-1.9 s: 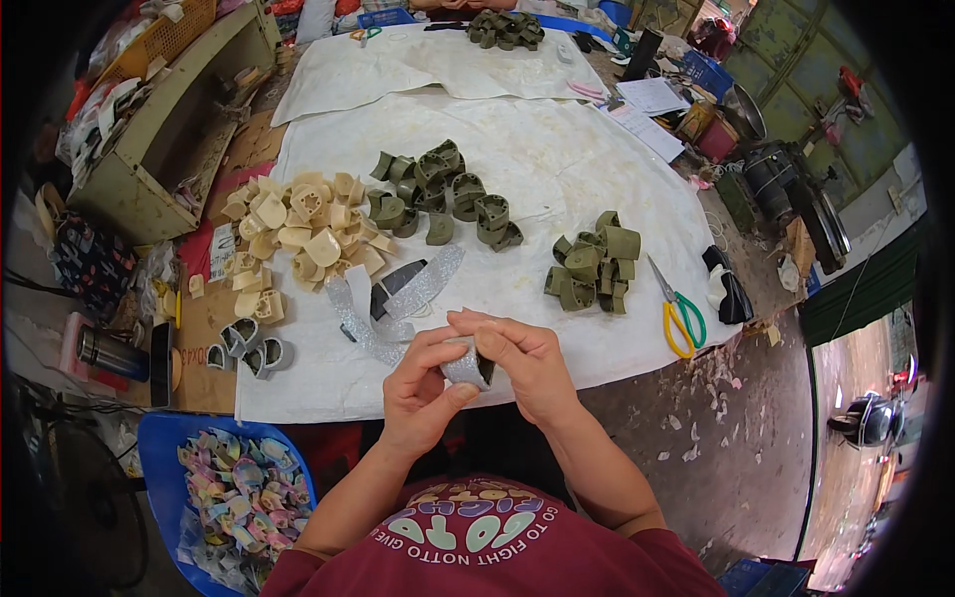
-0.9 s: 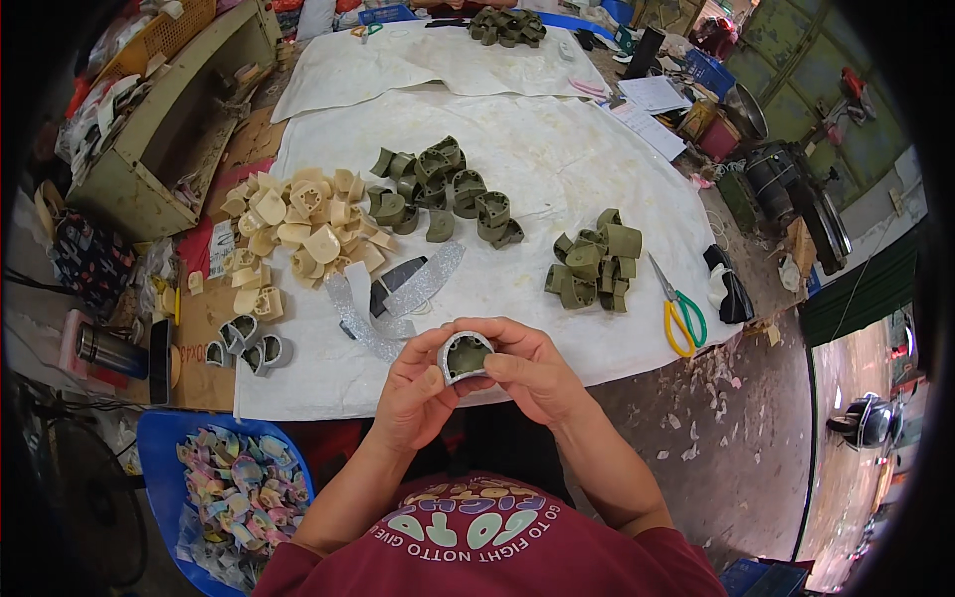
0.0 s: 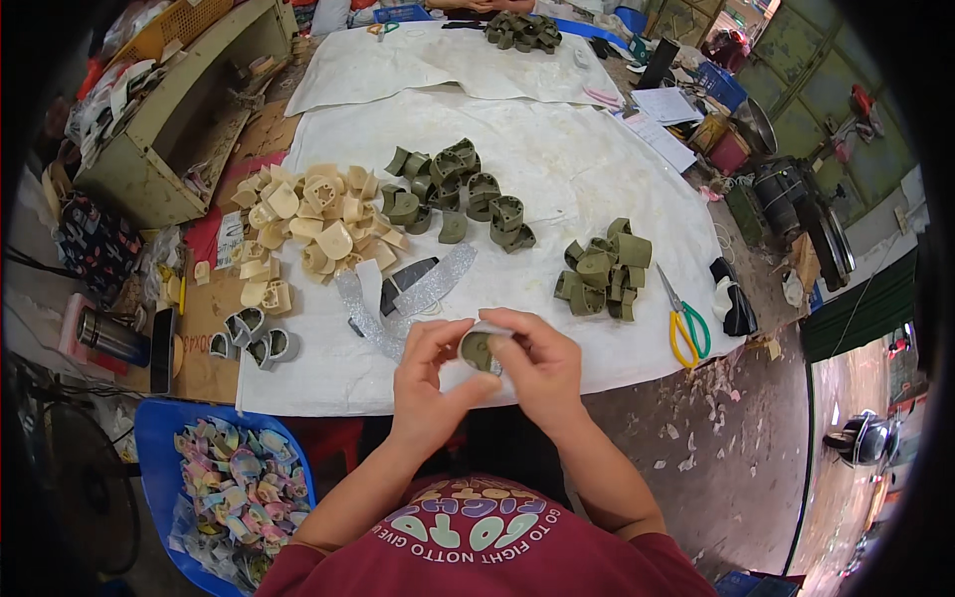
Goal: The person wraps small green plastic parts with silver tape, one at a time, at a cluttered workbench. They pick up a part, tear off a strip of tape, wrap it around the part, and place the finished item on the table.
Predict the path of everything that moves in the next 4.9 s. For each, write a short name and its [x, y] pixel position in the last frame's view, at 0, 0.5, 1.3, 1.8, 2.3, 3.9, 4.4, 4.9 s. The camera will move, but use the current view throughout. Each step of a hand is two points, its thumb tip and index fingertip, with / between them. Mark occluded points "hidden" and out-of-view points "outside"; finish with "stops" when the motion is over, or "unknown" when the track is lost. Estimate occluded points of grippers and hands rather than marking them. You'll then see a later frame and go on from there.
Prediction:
green plastic part wrapped in silver tape: [480, 351] [486, 353] [463, 358] [454, 348] [393, 342] hidden [213, 363] [213, 363]
silver glitter tape strip: [375, 307] [375, 307] [375, 307] [375, 307] [375, 307] [431, 307] [447, 309] [471, 343]
left hand: [487, 365]/[467, 315] [467, 380]/[462, 293] [450, 369]/[439, 297] [456, 363]/[428, 289] [397, 347]/[399, 322] [266, 361]/[230, 315] [399, 349]/[419, 344] [453, 329]/[459, 309]
right hand: [489, 349]/[488, 314] [478, 386]/[475, 316] [462, 391]/[447, 326] [474, 343]/[457, 313] [439, 348]/[428, 330] [445, 331]/[454, 322] [475, 342]/[472, 330] [492, 356]/[487, 342]

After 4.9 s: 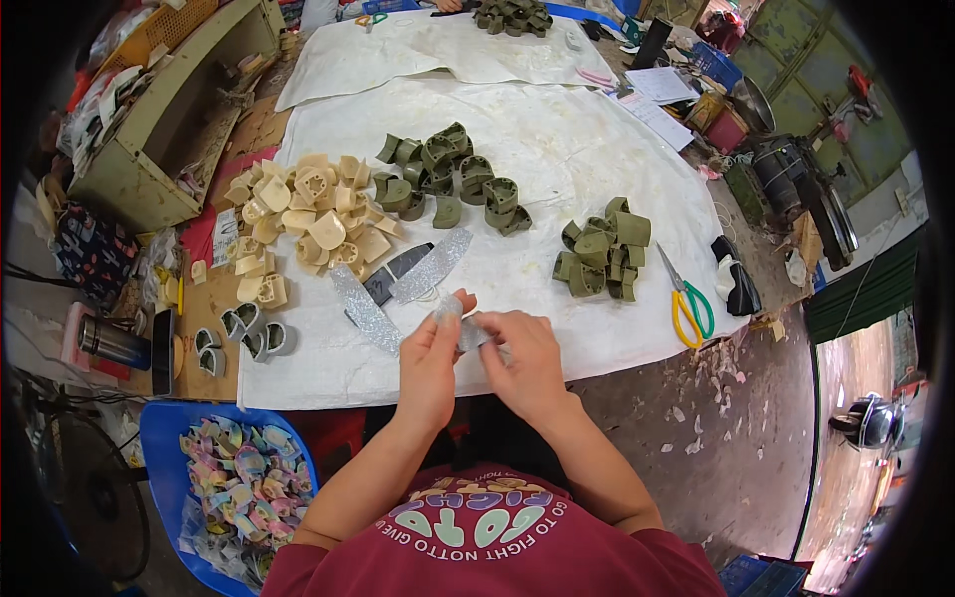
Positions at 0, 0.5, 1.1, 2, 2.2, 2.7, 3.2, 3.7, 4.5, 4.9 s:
silver glitter tape strip: [467, 328] [468, 318] [455, 329] [531, 339] [626, 339] [574, 324] [545, 342] [480, 361] [489, 349] [505, 333]
green plastic heel part: [585, 281] [585, 281] [585, 281] [585, 281] [585, 281] [540, 270] [462, 307] [446, 334] [451, 335] [449, 326]
left hand: [449, 315]/[456, 295] [461, 311]/[483, 299] [445, 322]/[454, 316] [518, 337]/[512, 279] [575, 315]/[566, 267] [525, 282]/[526, 254] [451, 314]/[464, 278] [407, 322]/[445, 287] [415, 325]/[445, 285] [465, 341]/[421, 266]
right hand: [490, 342]/[485, 327] [473, 330]/[481, 325] [464, 316]/[467, 311] [530, 325]/[521, 307] [625, 315]/[613, 303] [565, 319]/[549, 310] [545, 337]/[533, 317] [487, 356]/[482, 280] [492, 343]/[493, 270] [509, 335]/[516, 280]

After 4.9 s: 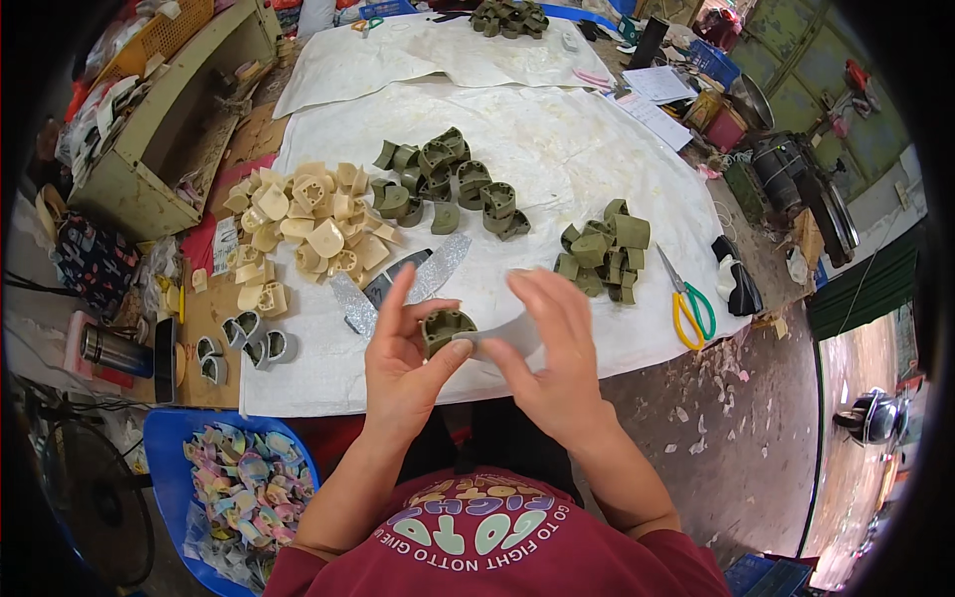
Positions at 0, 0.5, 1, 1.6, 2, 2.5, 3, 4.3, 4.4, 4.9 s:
silver glitter tape strip: [503, 340] [535, 328] [535, 343] [526, 364] [511, 370] [514, 390] [496, 363] [488, 380] [483, 382] [481, 358]
green plastic heel part: [448, 333] [486, 365] [491, 349] [496, 371] [483, 366] [496, 383] [485, 366] [493, 380] [491, 382] [483, 342]
left hand: [464, 347]/[419, 273] [495, 390]/[448, 299] [506, 390]/[464, 304] [506, 407]/[493, 336] [501, 403]/[485, 358] [507, 423]/[508, 367] [491, 395]/[493, 338] [470, 375]/[487, 340] [462, 365]/[484, 337] [486, 364]/[474, 311]
right hand: [508, 341]/[515, 286] [528, 346]/[510, 331] [518, 355]/[517, 327] [527, 357]/[518, 341] [514, 355]/[514, 348] [518, 364]/[519, 363] [492, 392]/[501, 376] [495, 375]/[485, 343] [499, 366]/[487, 344] [500, 349]/[488, 315]

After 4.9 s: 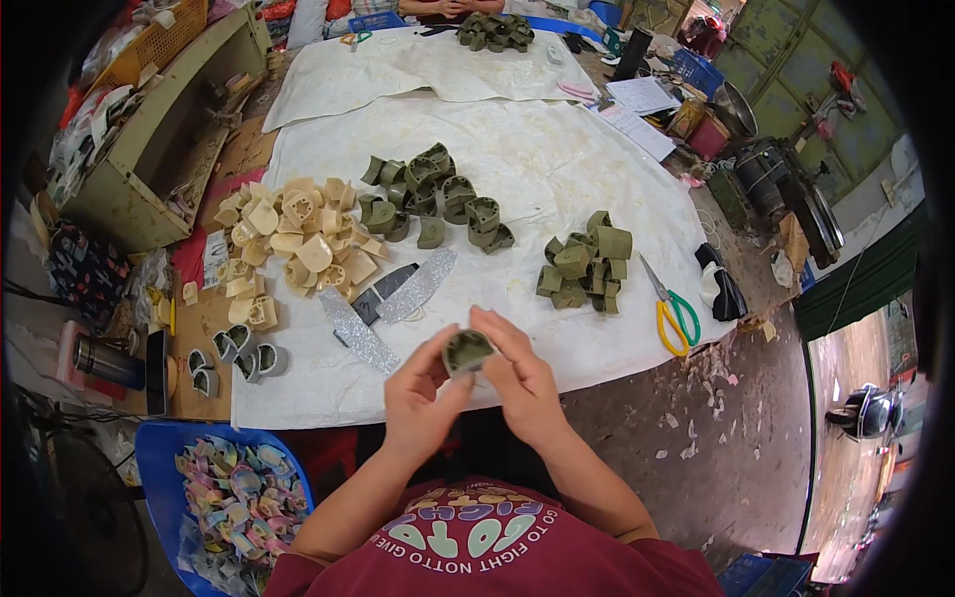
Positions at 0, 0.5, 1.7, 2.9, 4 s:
silver glitter tape strip: [467, 367] [463, 362] [461, 362] [449, 373] [479, 375]
left hand: [472, 373]/[460, 323] [481, 396]/[468, 321] [478, 395]/[461, 326] [447, 402]/[445, 342] [470, 388]/[455, 341]
right hand: [486, 359]/[474, 326] [486, 346]/[463, 319] [482, 351]/[463, 317] [483, 367]/[456, 341] [476, 358]/[472, 334]

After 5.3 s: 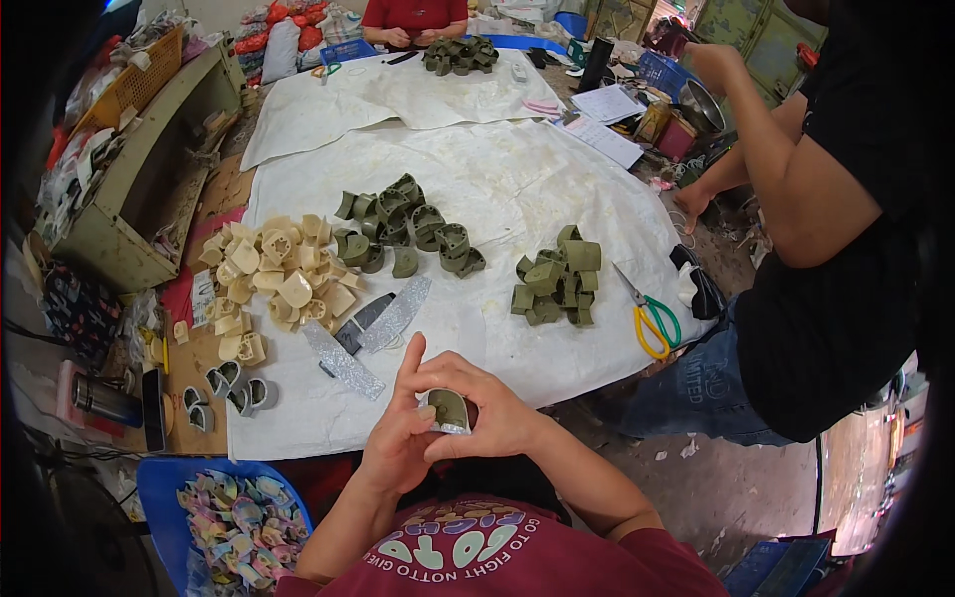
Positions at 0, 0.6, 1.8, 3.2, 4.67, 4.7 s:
silver glitter tape strip: [445, 424] [435, 425] [428, 389] [224, 412] stops
green plastic heel part: [446, 410] [437, 416] [430, 383] [225, 409] stops
silver glitter tape strip: [342, 363] [342, 363] [342, 363] [338, 354] [449, 405] [447, 404]
left hand: [429, 414]/[423, 344] [413, 408]/[419, 349] [416, 361]/[418, 334] [337, 412]/[327, 393] [453, 383]/[460, 351] [452, 385]/[458, 350]
right hand: [430, 454]/[409, 376] [428, 438]/[406, 387] [431, 389]/[416, 354] [367, 384]/[357, 365] [464, 382]/[458, 379] [461, 381]/[456, 378]

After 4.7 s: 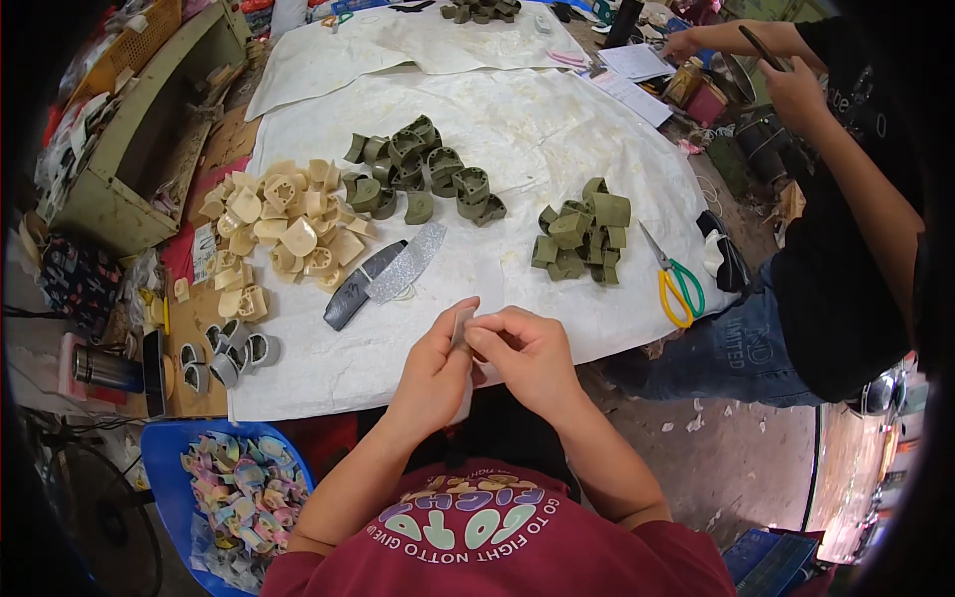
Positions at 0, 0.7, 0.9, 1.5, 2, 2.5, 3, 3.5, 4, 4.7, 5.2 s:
silver glitter tape strip: [463, 363] [465, 348] [463, 353] [454, 342] [464, 342] [441, 285] [582, 353] [641, 326] [592, 293] [524, 322] [489, 349]
green plastic heel part: [567, 230] [567, 230] [567, 230] [567, 230] [567, 230] [567, 230] [567, 230] [567, 230] [567, 230] [481, 266] [429, 313]
clear tape backing film: hidden hidden hidden [466, 332] [534, 408] hidden hidden hidden hidden hidden hidden
left hand: [468, 342]/[476, 304] [465, 360]/[479, 315] [465, 364]/[481, 316] [441, 330]/[457, 339] [411, 296]/[415, 300] [433, 297]/[441, 292] [547, 381]/[564, 372] [573, 292]/[558, 250] [545, 239]/[565, 184] [471, 268]/[471, 239] [420, 316]/[418, 285]
right hand: [478, 338]/[473, 334] [477, 335]/[470, 343] [477, 336]/[471, 344] [467, 342]/[467, 340] [581, 430]/[578, 434] [543, 414]/[539, 396] [599, 401]/[579, 397] [636, 324]/[627, 316] [591, 284]/[584, 277] [528, 312]/[523, 299] [501, 347]/[493, 336]

